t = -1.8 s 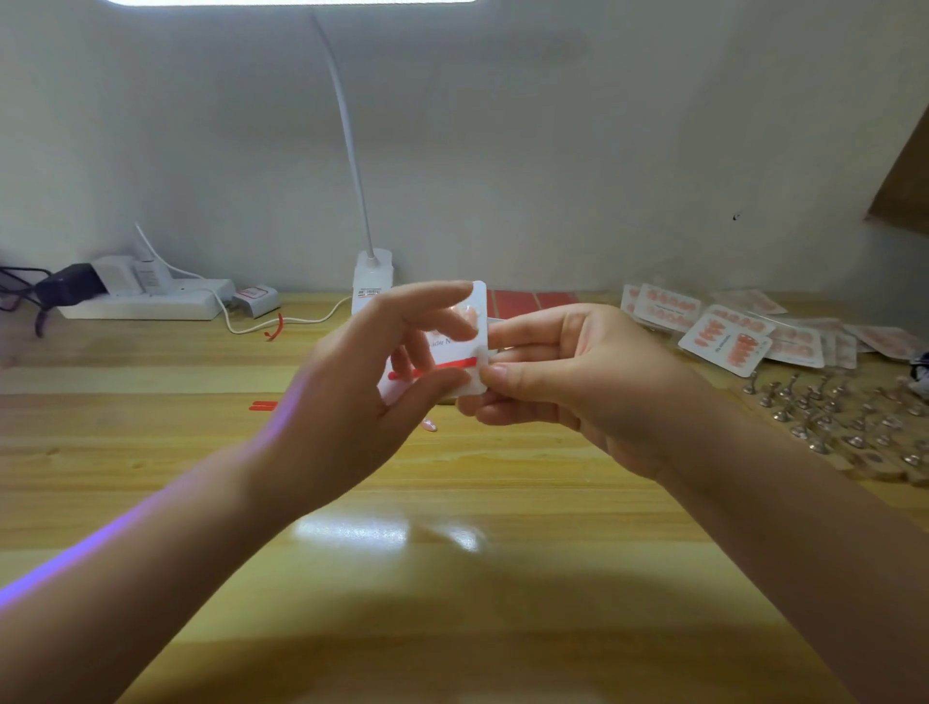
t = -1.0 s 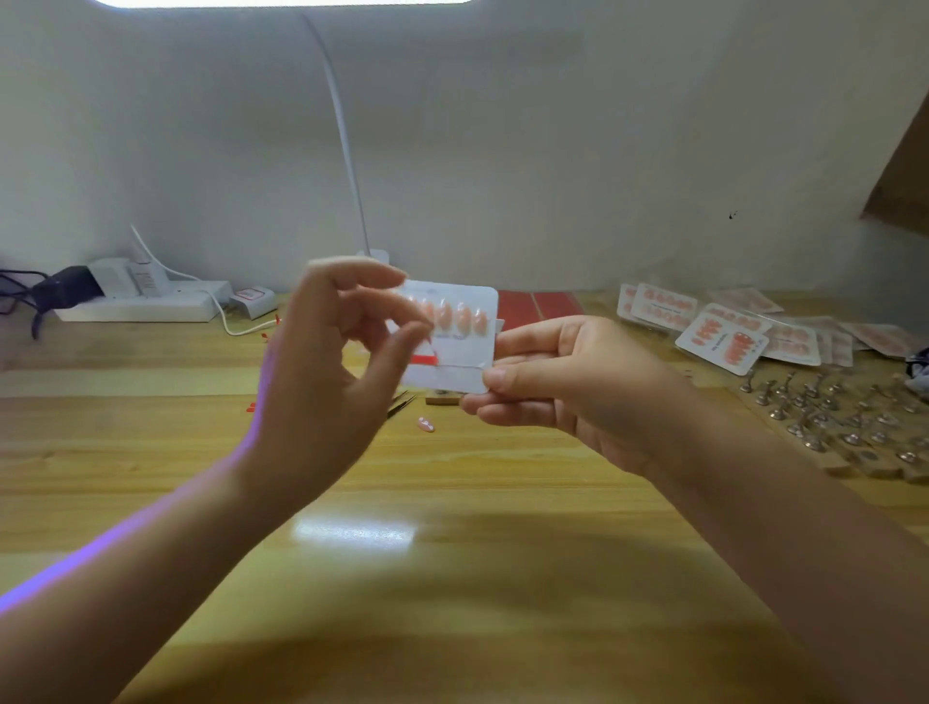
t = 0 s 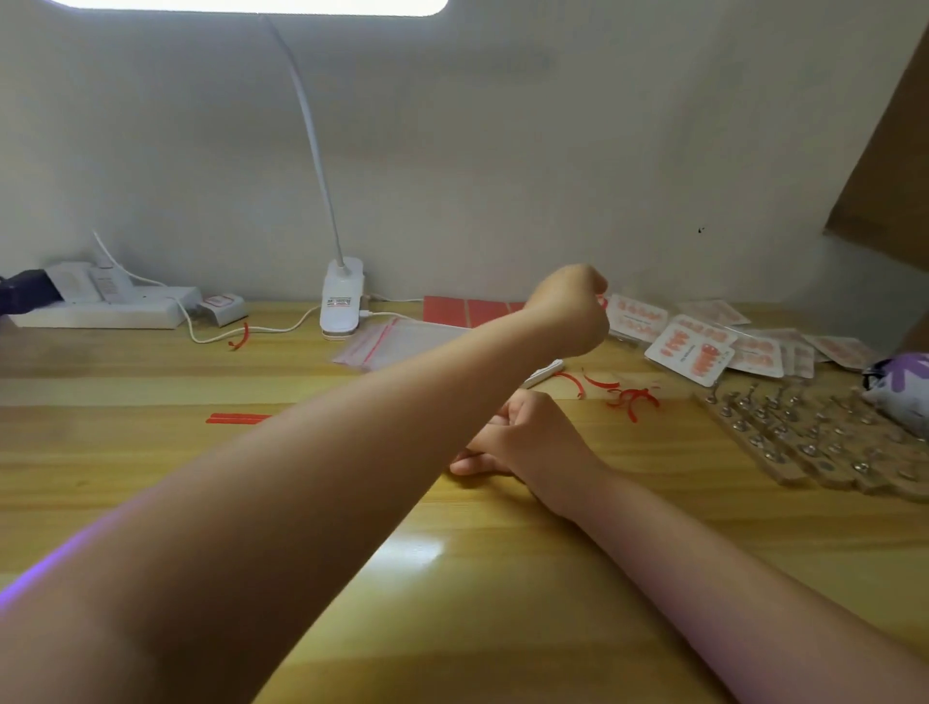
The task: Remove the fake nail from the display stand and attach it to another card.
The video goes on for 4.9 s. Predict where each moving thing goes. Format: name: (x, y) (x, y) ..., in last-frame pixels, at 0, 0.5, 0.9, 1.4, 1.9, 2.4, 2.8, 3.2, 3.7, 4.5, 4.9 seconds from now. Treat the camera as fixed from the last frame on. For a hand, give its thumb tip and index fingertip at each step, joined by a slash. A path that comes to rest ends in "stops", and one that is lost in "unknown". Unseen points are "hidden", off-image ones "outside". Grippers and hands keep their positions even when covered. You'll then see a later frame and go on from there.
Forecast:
white nail display card: (444, 414) (449, 438) (423, 407) (487, 345) (457, 370) (456, 373) (470, 330) (455, 299) (474, 315) (459, 313) (457, 312)
red tape backing strip: (604, 302) (576, 378) (576, 378) hidden hidden hidden hidden hidden hidden hidden hidden
large pink fake nail: hidden hidden hidden hidden hidden hidden hidden (398, 344) (410, 342) (417, 348) (418, 345)
left hand: (581, 316)/(595, 283) (608, 275)/(586, 246) (375, 329)/(375, 303) (407, 430)/(402, 386) (417, 429)/(410, 401) (397, 441)/(423, 420) (386, 373)/(373, 325) (401, 361)/(377, 301) (423, 353)/(390, 303) (424, 352)/(410, 326) (413, 344)/(411, 330)
right hand: (456, 444)/(455, 442) (454, 438)/(442, 424) (460, 439)/(445, 417) (512, 388)/(506, 369) (486, 416)/(483, 392) (487, 414)/(483, 388) (502, 376)/(495, 354) (492, 353)/(485, 324) (463, 359)/(454, 327) (436, 363)/(440, 332) (441, 359)/(435, 327)

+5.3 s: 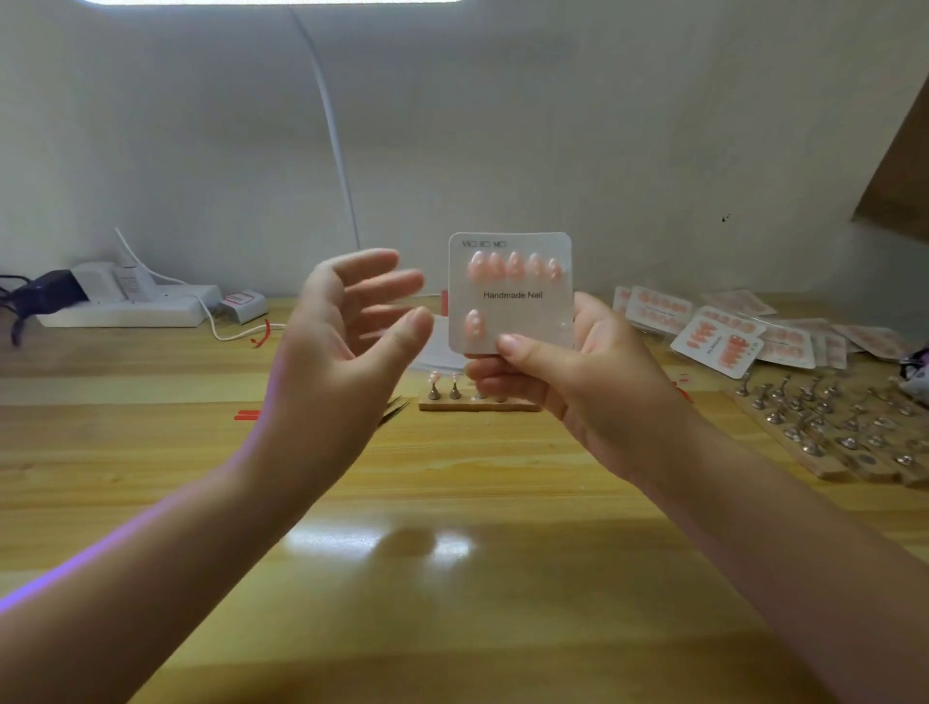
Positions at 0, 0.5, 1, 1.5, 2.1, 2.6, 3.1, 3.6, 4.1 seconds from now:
white nail display card: (509, 293) (478, 317) (479, 326) (470, 357) (481, 374) (483, 349) (480, 328) (479, 322) (486, 312)
large pink fake nail: (473, 322) (446, 352) (448, 361) (451, 378) (454, 398) (447, 369) (446, 357) (444, 343) (454, 345)
left hand: (431, 315)/(407, 259) (458, 362)/(427, 306) (432, 339)/(436, 318) (438, 363)/(420, 329) (461, 398)/(440, 321) (448, 370)/(447, 332) (409, 310)/(396, 279) (455, 343)/(434, 309) (424, 308)/(393, 261)
right hand: (498, 345)/(497, 312) (475, 368)/(480, 326) (474, 373)/(476, 338) (477, 383)/(471, 360) (492, 402)/(483, 375) (495, 376)/(486, 339) (490, 360)/(484, 320) (485, 357)/(481, 314) (494, 349)/(492, 309)

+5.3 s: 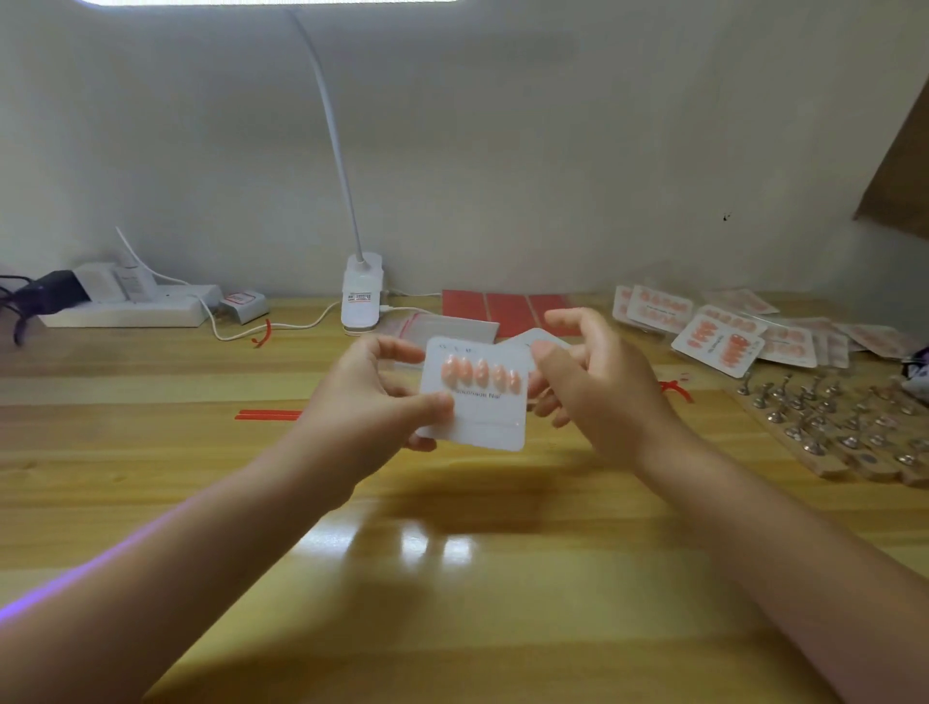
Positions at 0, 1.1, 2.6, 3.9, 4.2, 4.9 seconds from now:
white nail display card: (473, 393) (480, 466) stops
pink fake nail: hidden (501, 376) (469, 406) (475, 400) (471, 404) (462, 400)
small metal nail holder: hidden (499, 391) (479, 399) stops
left hand: (451, 398)/(425, 357) (444, 415)/(418, 340) (474, 425)/(473, 361) (468, 412)/(462, 362) (473, 420)/(465, 370) (463, 409)/(446, 350)
right hand: (530, 343)/(541, 315) (518, 399)/(509, 388) (481, 415)/(476, 417) (482, 413)/(481, 416) (478, 417)/(479, 421) (485, 409)/(485, 417)

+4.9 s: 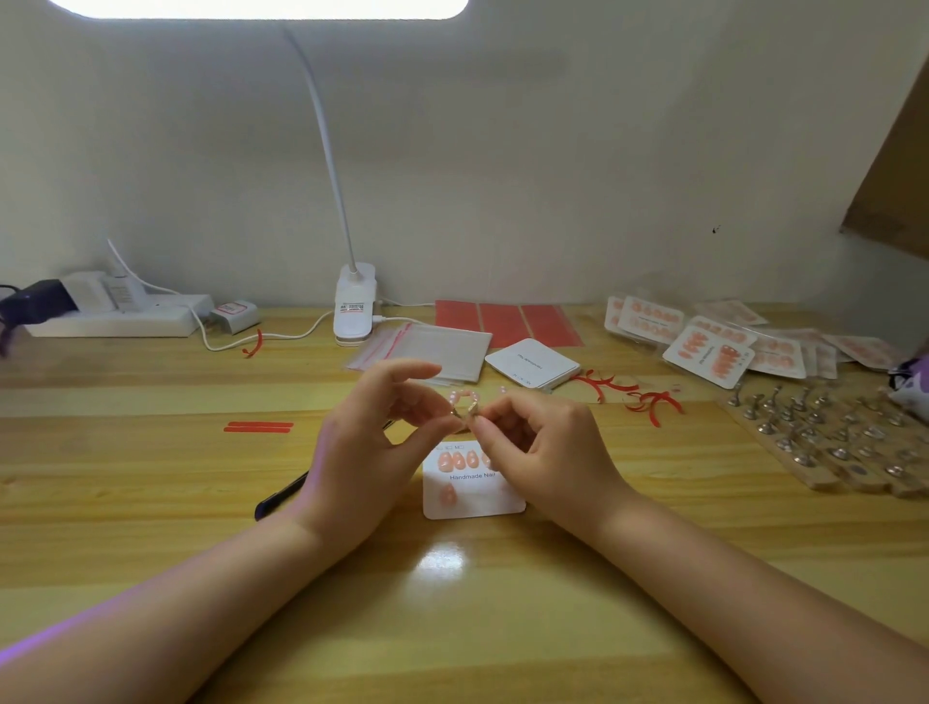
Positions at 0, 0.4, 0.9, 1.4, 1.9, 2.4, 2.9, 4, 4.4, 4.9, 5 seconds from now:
pink fake nail: (454, 412) (454, 412) (454, 413) (454, 413) (458, 395) (460, 383) (461, 383) (463, 409) hidden hidden hidden
small metal nail holder: (472, 411) (519, 384) (524, 401) hidden hidden hidden hidden hidden (524, 404) stops
left hand: (455, 422)/(438, 362) (461, 425)/(450, 386) (464, 433)/(456, 396) (455, 416)/(448, 408) (454, 410)/(456, 384) (451, 395)/(454, 374) (454, 389)/(458, 359) (465, 425)/(464, 369) (438, 426)/(429, 379) (439, 435)/(435, 384) (442, 436)/(437, 386)
right hand: (477, 421)/(477, 429) (514, 387)/(513, 402) (520, 392)/(521, 413) (483, 393)/(509, 432) (464, 403)/(458, 411) (474, 393)/(463, 390) (473, 394)/(461, 393) (458, 399)/(465, 424) (513, 375)/(554, 416) (477, 515)/(478, 418) (476, 512)/(480, 427)

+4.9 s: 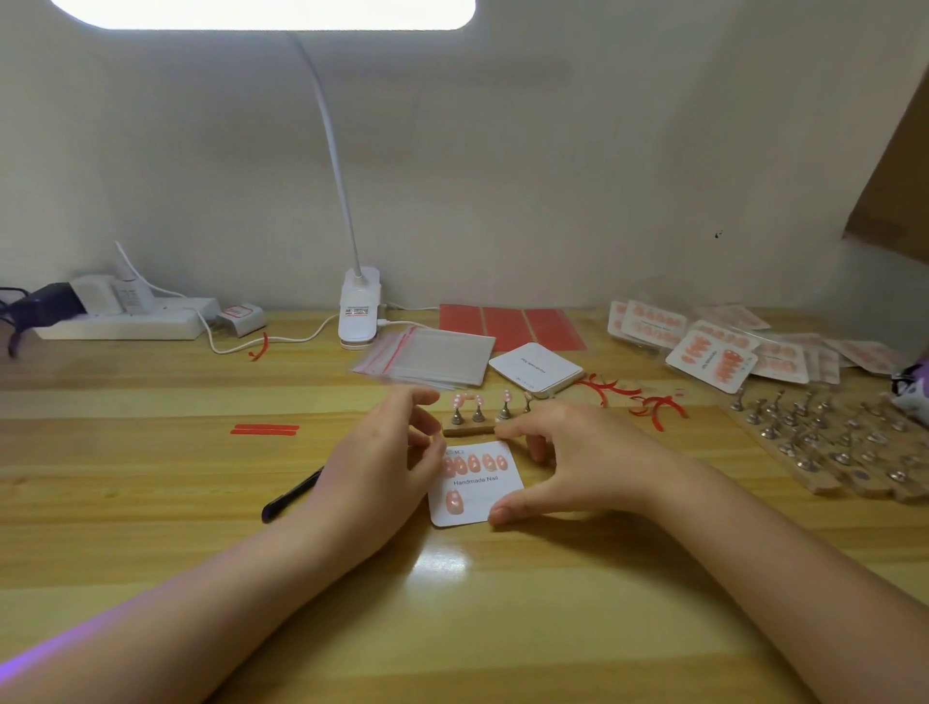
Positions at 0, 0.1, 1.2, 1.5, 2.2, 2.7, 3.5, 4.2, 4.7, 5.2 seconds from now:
white nail display card: (475, 483) (474, 483) (480, 363) (503, 319) (479, 328) (508, 313) (499, 355) (503, 488) stops
large pink fake nail: (454, 502) (454, 502) (455, 392) (469, 346) (470, 340) (471, 336) (470, 381) (479, 503) (475, 514) (475, 514)
pink fake nail: hidden hidden hidden (439, 326) (460, 356) (489, 337) (492, 439) (495, 504) (491, 513) (491, 513)
left hand: (444, 438)/(440, 387) (447, 439)/(442, 390) (456, 379)/(433, 318) (447, 338)/(428, 295) (465, 351)/(449, 295) (443, 346)/(423, 247) (471, 391)/(451, 322) (473, 477)/(470, 467) (458, 447)/(452, 391) (463, 454)/(455, 378)
right hand: (481, 518)/(482, 422) (480, 515)/(484, 431) (487, 392)/(470, 369) (511, 338)/(496, 327) (487, 342)/(466, 336) (496, 339)/(488, 323) (482, 375)/(481, 357) (556, 382)/(555, 413) (530, 407)/(535, 430) (515, 407)/(515, 417)

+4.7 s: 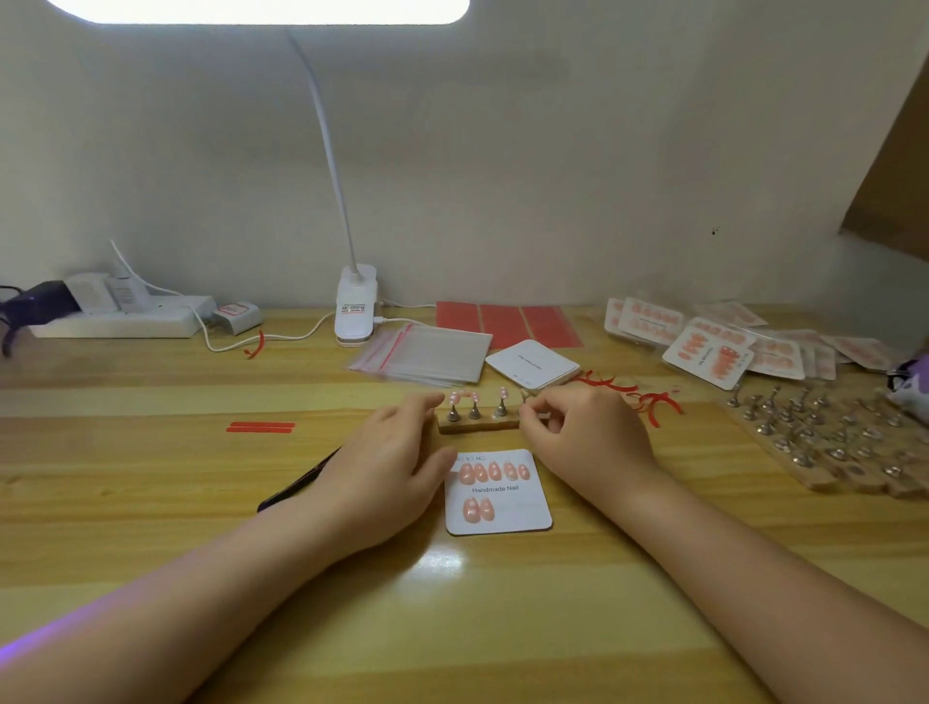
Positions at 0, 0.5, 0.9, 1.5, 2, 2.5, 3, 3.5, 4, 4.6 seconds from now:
pink fake nail: (502, 393) (516, 400) (535, 372) (457, 356) (453, 367) (432, 361) hidden hidden hidden (456, 410)
small metal nail holder: (501, 409) (515, 414) (535, 385) (469, 363) (465, 373) (504, 354) (518, 403) (513, 403) (511, 408) hidden
left hand: (454, 444)/(448, 388) (459, 450)/(451, 374) (460, 443)/(459, 367) (473, 375)/(452, 282) (471, 379)/(443, 321) (453, 367)/(422, 313) (467, 429)/(458, 394) (473, 442)/(465, 397) (473, 439)/(463, 405) (457, 422)/(463, 395)
right hand: (526, 404)/(531, 426) (512, 404)/(511, 413) (532, 383)/(530, 392) (475, 372)/(462, 354) (467, 386)/(460, 375) (505, 369)/(503, 371) (516, 407)/(514, 409) (512, 406)/(507, 399) (515, 414)/(506, 411) (484, 415)/(465, 418)

